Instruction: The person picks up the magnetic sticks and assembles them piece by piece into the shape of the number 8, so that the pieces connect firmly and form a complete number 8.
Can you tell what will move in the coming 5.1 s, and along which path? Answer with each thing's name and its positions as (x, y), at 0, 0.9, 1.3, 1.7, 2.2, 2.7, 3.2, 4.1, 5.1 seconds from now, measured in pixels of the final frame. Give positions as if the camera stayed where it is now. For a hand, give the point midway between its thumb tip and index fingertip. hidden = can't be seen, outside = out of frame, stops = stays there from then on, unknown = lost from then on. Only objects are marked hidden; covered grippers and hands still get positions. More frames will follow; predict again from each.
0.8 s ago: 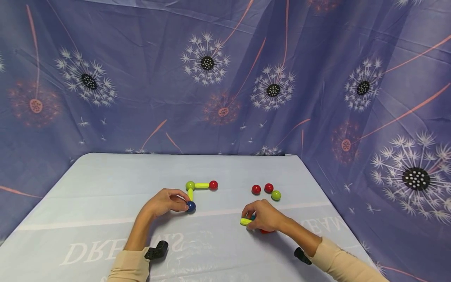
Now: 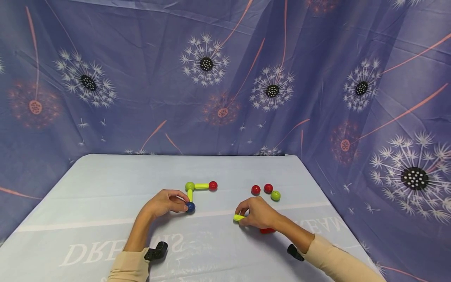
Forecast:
lime green magnetic stick: (240, 218) (218, 204) (211, 204) (205, 206) stops
right hand: (238, 222) (216, 207) (208, 207) (202, 209) (200, 211) (199, 211) (201, 209) (216, 195) (252, 187)

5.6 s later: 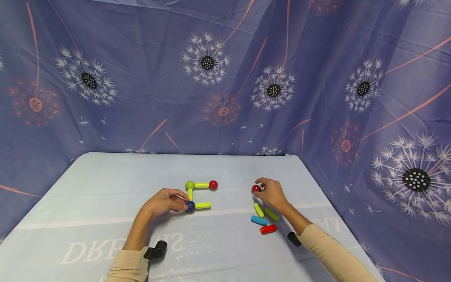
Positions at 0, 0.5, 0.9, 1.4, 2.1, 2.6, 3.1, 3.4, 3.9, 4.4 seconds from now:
red magnetic ball: (256, 190) (256, 190) (256, 190) (252, 189) (239, 193) (232, 197) (225, 200) (221, 201) (216, 203) (216, 203)
right hand: (255, 189) (255, 191) (255, 191) (250, 190) (237, 194) (230, 198) (223, 202) (218, 203) (214, 206) (213, 206)

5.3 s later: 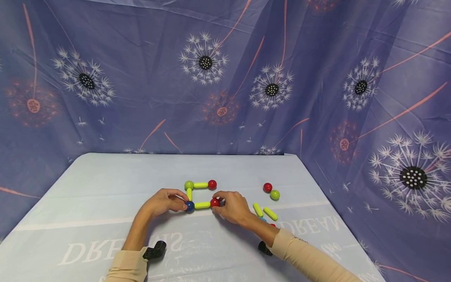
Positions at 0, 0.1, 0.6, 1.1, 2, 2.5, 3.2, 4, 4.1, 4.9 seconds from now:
lime green magnetic stick: (258, 209) (258, 209) hidden hidden (256, 207) (254, 207) (252, 206) (247, 200) (245, 197) (233, 189)
right hand: (212, 206) (213, 205) (225, 196) (242, 199) (254, 207) (252, 210) (251, 209) (246, 202) (244, 200) (231, 190)

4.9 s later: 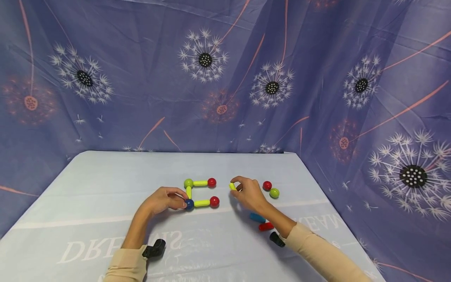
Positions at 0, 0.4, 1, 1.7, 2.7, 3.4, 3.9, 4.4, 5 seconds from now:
lime green magnetic stick: (233, 187) (226, 186) (219, 185) (213, 185) (213, 186) (213, 187) stops
right hand: (231, 189) (224, 186) (216, 186) (211, 186) stops

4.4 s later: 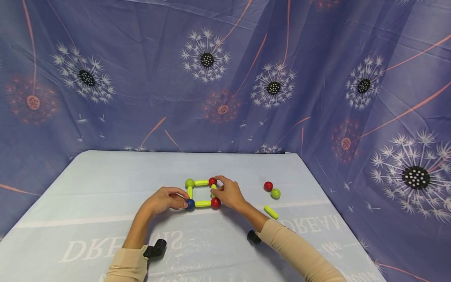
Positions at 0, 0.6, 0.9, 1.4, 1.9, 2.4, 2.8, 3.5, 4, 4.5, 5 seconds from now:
right hand: (212, 186) (211, 186) (211, 187) (212, 193) (215, 198) (215, 193) (215, 192) (233, 201) (250, 214) (255, 220) (255, 221)

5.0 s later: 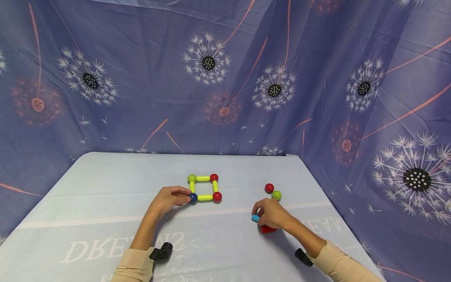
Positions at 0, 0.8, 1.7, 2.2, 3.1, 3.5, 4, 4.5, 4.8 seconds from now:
light blue magnetic stick: (256, 218) (241, 206) (216, 208) (205, 208) (198, 206) (197, 206) (196, 207) stops
right hand: (256, 223) (239, 208) (215, 211) (204, 210) (197, 209) (197, 208) (196, 213) (193, 213) (192, 213)

